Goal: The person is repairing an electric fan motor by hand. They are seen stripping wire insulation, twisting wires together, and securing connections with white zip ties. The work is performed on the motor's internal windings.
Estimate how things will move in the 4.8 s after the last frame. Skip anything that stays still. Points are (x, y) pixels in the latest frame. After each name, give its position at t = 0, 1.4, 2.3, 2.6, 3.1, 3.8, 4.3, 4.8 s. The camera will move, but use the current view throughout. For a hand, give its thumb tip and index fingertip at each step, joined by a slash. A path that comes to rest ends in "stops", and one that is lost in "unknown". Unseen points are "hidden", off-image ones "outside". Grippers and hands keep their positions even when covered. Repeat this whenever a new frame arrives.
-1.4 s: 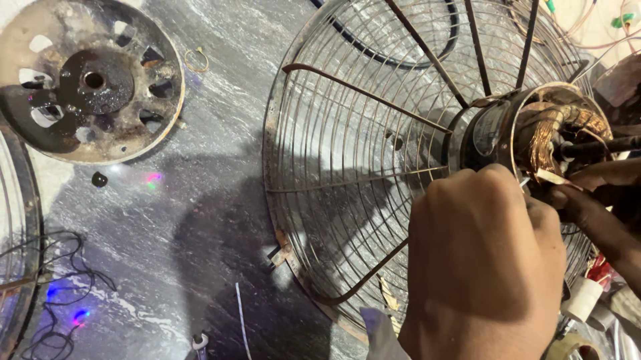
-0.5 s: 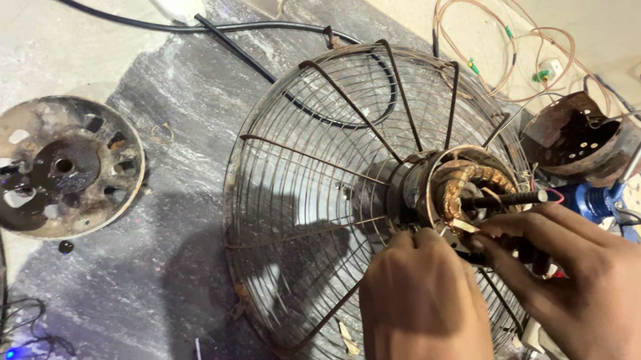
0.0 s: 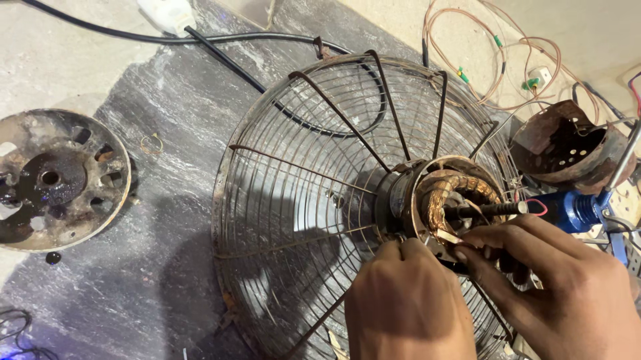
white zip tie: hidden hidden (420, 235) (418, 241) (423, 284) (414, 267) (452, 276) (456, 291)
left hand: (445, 277)/(412, 268) (424, 261)/(411, 253) (423, 248)/(413, 253) (429, 250)/(413, 251) (429, 263)/(414, 255) (437, 264)/(407, 224) (428, 249)/(425, 232) (424, 249)/(417, 226)
right hand: (472, 259)/(476, 236) (471, 252)/(472, 228) (465, 251)/(467, 228) (463, 251)/(466, 229) (464, 265)/(464, 228) (433, 260)/(420, 225) (426, 265)/(418, 229) (442, 275)/(416, 204)

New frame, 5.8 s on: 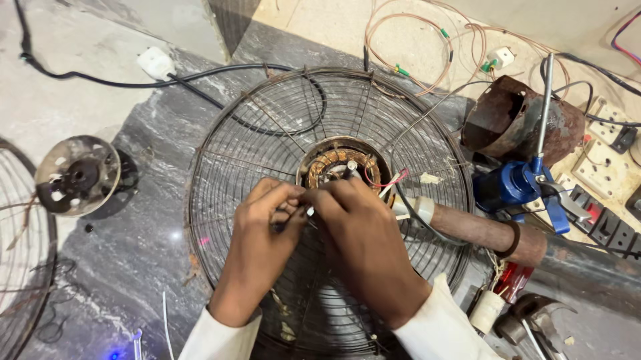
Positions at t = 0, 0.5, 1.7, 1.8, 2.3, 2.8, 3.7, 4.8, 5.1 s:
white zip tie: (309, 210) (304, 201) (308, 185) (311, 184) (316, 177) (321, 183) (322, 176) (324, 188) (317, 186)
left hand: (305, 214)/(306, 192) (299, 210)/(297, 196) (302, 185)/(284, 180) (298, 188)/(285, 184) (302, 185)/(294, 184) (314, 196)/(312, 201) (323, 202)/(325, 186) (304, 223)/(306, 202) (303, 214)/(301, 203)
right hand: (316, 221)/(306, 193) (317, 212)/(315, 202) (323, 212)/(321, 197) (325, 212)/(322, 201) (326, 204)/(323, 193) (328, 207)/(323, 196) (325, 203)/(323, 189) (327, 202)/(326, 192) (320, 206)/(317, 190)

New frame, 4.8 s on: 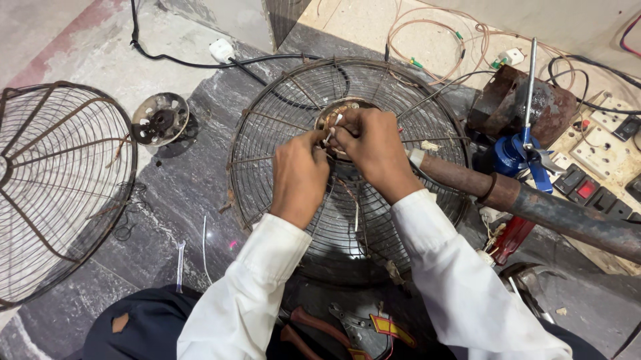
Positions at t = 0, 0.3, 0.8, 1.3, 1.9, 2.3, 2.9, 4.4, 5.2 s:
white zip tie: (337, 122) (331, 119) (326, 120) (327, 125) (323, 116) (324, 118) (313, 118) (325, 132) (326, 130)
left hand: (319, 147)/(323, 135) (320, 143)/(319, 134) (322, 142)/(317, 135) (323, 139)/(319, 140) (325, 131)/(317, 130) (327, 135)/(320, 133) (317, 134)/(306, 131) (323, 149)/(323, 138) (323, 154)/(322, 143)
right hand: (338, 132)/(338, 127) (331, 132)/(331, 122) (337, 137)/(336, 123) (330, 148)/(329, 131) (330, 149)/(330, 126) (328, 149)/(334, 129) (336, 157)/(330, 128) (330, 140)/(329, 130) (329, 139)/(333, 135)

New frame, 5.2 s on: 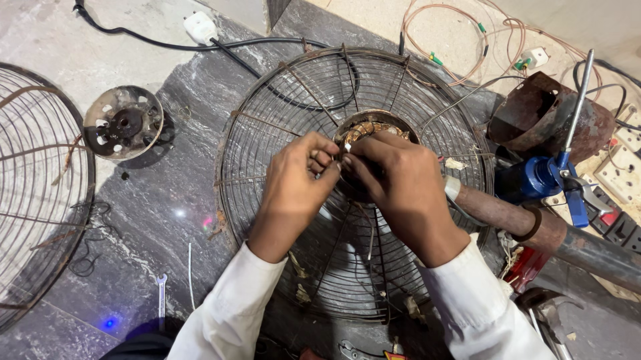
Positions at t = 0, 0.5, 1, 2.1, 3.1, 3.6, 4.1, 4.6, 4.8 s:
white zip tie: (348, 148) (351, 145) (353, 145) (352, 150) (326, 144) (307, 152) (315, 146) (349, 163) (361, 167)
cream sleeved motor lead wire: hidden hidden hidden (340, 161) (376, 175) stops
left hand: (336, 168)/(334, 154) (339, 161)/(331, 147) (345, 165)/(324, 146) (327, 162)/(329, 157) (327, 156)/(331, 150) (311, 163)/(314, 162) (336, 153)/(342, 158) (370, 163)/(368, 168) (353, 150)/(354, 157)
right hand: (352, 160)/(356, 154) (352, 157)/(355, 153) (354, 156)/(354, 150) (350, 159)/(353, 152) (378, 142)/(372, 128) (407, 154)/(403, 139) (380, 199)/(369, 188) (388, 194)/(391, 202) (405, 192)/(409, 201)

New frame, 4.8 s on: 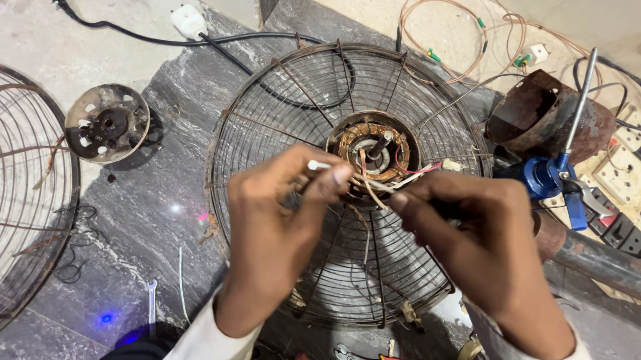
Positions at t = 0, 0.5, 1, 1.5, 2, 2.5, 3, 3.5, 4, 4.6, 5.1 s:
white zip tie: (353, 177) (366, 160) (431, 156) (419, 153) (403, 161) (377, 157) (370, 161) (371, 164) (375, 164) (370, 178) (387, 192)
left hand: (344, 161)/(346, 167) (324, 153)/(326, 153) (415, 237)/(416, 226) (329, 176)/(322, 171) (357, 198)/(328, 171) (353, 209)/(328, 182) (363, 215)/(339, 174) (343, 195)/(330, 190) (341, 200)/(325, 196) (318, 180)/(314, 164) (320, 181)/(318, 167)
right hand: (399, 202)/(403, 211) (426, 181)/(417, 175) (429, 166)/(404, 164) (434, 164)/(428, 160) (414, 167)/(413, 159) (387, 159)/(390, 152) (383, 164)/(384, 155) (381, 161)/(384, 156) (385, 162)/(385, 161) (386, 185)/(379, 174) (380, 195)/(380, 184)

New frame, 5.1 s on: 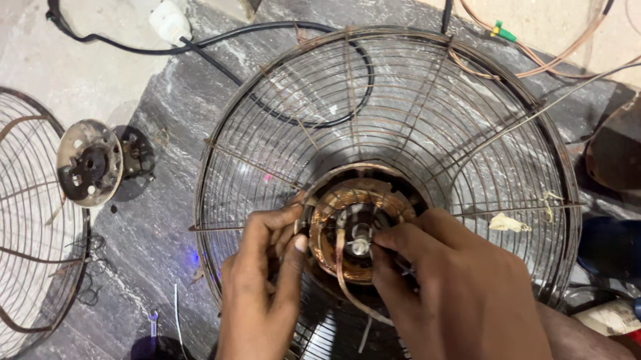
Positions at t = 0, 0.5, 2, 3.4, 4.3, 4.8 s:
white zip tie: (393, 258) (421, 271) (408, 273) (387, 265) (384, 269) (405, 290)
right hand: (381, 263)/(387, 239) (394, 267)/(406, 242) (395, 280)/(403, 262) (386, 271)/(401, 267) (379, 273)/(393, 259) (391, 287)/(369, 251)

